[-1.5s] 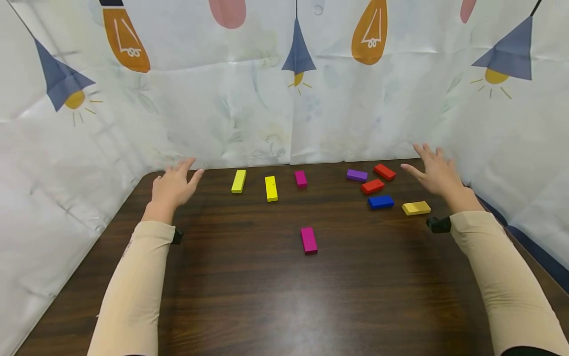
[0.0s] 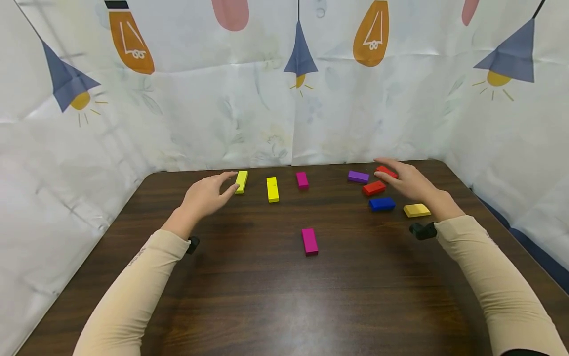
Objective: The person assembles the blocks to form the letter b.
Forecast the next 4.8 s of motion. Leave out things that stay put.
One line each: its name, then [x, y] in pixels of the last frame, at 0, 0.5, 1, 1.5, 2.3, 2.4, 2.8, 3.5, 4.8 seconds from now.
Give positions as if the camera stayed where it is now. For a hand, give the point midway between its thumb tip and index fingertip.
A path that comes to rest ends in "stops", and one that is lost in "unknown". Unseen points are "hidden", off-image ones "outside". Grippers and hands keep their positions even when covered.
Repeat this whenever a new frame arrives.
left hand: [227, 180] [248, 188] [261, 200] [273, 210] [288, 224] [289, 226] [293, 233] [297, 241] [297, 244]
right hand: [369, 167] [359, 170] [348, 172] [334, 176] [320, 179] [318, 180] [311, 182] [300, 182] [295, 179]

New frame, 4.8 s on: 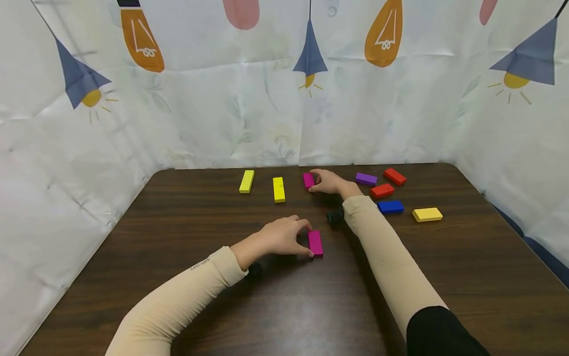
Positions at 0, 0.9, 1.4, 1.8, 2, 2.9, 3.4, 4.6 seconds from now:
magenta block: [309, 181] [309, 184] [310, 186] [310, 188] [310, 189] [309, 195] [308, 200] [312, 212]
right hand: [302, 180] [303, 183] [304, 186] [304, 188] [304, 188] [303, 195] [303, 200] [307, 213]

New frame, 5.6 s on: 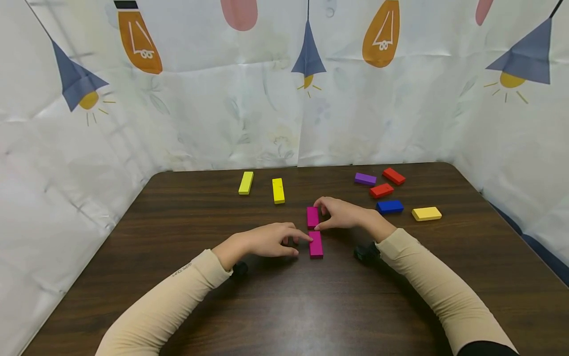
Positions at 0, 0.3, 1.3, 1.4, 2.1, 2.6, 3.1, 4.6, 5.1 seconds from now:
left hand: [296, 251] [296, 251] [295, 252] [295, 252] [296, 251] [296, 251] [296, 251] [262, 182] [263, 183]

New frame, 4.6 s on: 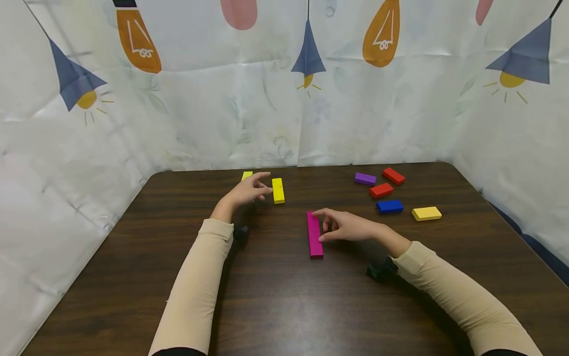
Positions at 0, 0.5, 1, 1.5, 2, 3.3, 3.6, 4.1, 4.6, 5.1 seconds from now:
bright yellow block: [278, 191] [278, 191] [278, 191] [280, 191] [279, 190] [304, 192] [307, 193] [308, 194] stops
left hand: [262, 182] [263, 183] [266, 187] [267, 189] [267, 188] [292, 190] [295, 191] [297, 192] stops

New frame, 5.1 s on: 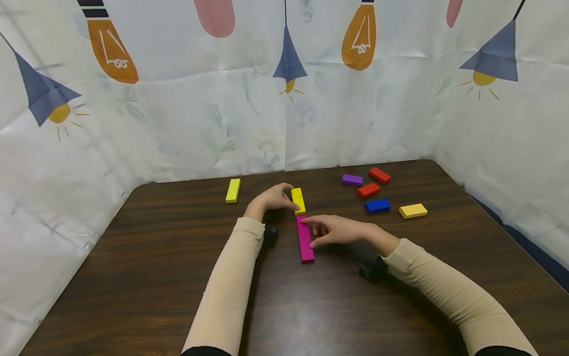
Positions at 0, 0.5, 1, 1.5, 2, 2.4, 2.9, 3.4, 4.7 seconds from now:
left hand: [287, 198] [288, 199] [288, 200] [289, 201] [289, 201] [289, 202] [286, 198] [240, 181] [223, 189]

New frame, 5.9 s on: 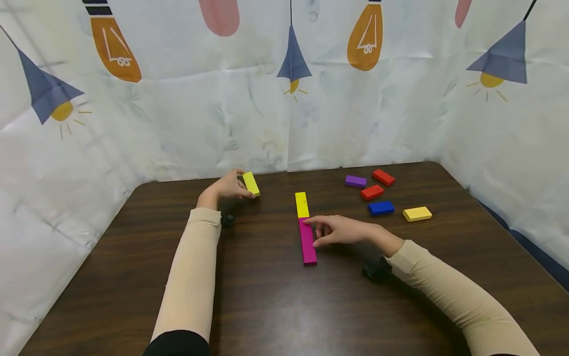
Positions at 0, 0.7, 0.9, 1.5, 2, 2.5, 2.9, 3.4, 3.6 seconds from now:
pale yellow block: [252, 184] [269, 181] [274, 180] [284, 179] [286, 178] [288, 181] stops
left hand: [238, 183] [257, 182] [262, 179] [272, 177] [274, 178] stops

